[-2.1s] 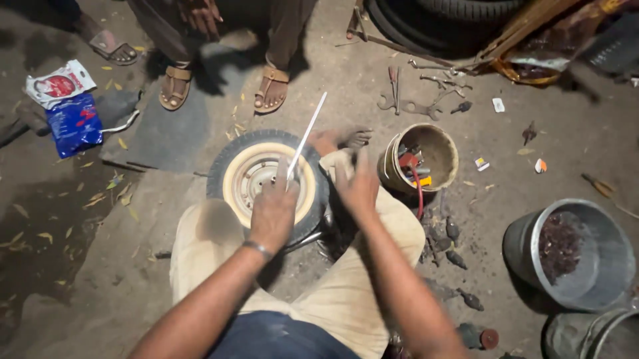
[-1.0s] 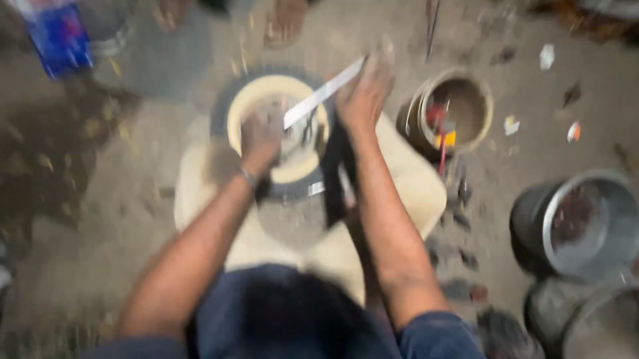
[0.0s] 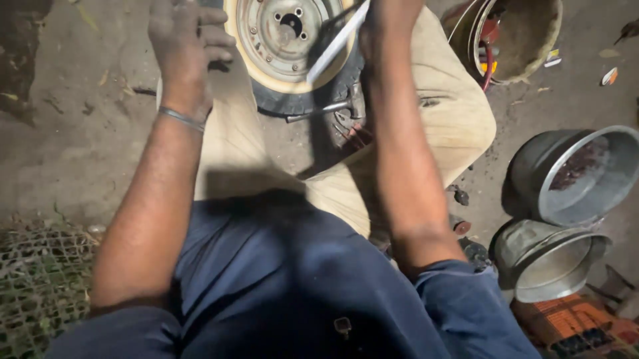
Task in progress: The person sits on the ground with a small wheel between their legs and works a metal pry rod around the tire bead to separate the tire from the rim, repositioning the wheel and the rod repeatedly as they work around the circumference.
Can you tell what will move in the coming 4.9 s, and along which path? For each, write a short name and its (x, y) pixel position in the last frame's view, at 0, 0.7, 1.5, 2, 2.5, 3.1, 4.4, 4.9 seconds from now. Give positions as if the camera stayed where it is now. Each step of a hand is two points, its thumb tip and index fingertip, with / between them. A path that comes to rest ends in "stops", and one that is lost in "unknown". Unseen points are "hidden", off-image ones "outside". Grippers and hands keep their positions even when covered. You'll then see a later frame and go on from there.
long metal rod tool: hidden (350, 98) (311, 44) (331, 75) (319, 60) (297, 70) (310, 51) (319, 46)
left hand: (188, 3)/(209, 14) (239, 26)/(232, 21) (338, 67)/(319, 14) outside outside (323, 71)/(340, 46) (241, 62)/(233, 43) outside

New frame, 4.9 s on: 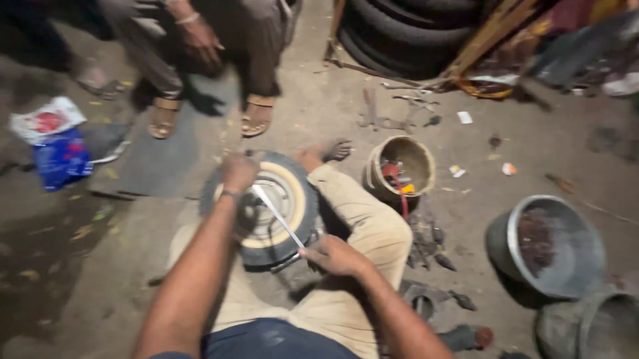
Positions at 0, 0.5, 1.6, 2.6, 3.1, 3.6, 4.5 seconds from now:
long metal rod tool: (278, 216) (278, 226) (256, 211) (264, 237) (266, 238) (260, 233) (274, 217)
left hand: (268, 159)/(259, 157) (327, 175)/(323, 162) (336, 185)/(336, 166) (304, 179)/(300, 165) (215, 219)/(208, 215) (289, 168)/(289, 159) (237, 170)/(232, 162)
right hand: (297, 254)/(309, 266) (242, 269)/(239, 253) (259, 276)/(253, 264) (245, 266)/(252, 266) (328, 211)/(323, 218) (248, 279)/(250, 281) (318, 232)/(323, 243)

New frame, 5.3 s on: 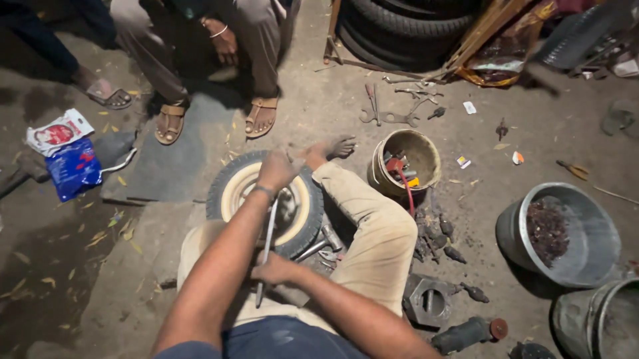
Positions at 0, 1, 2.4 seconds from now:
long metal rod tool: (270, 231) (270, 218) (266, 209)
left hand: (307, 165)/(290, 156) (227, 194)/(219, 195) (214, 201)/(215, 200)
right hand: (246, 276)/(244, 275) (307, 213)/(318, 218) (301, 187)/(302, 180)

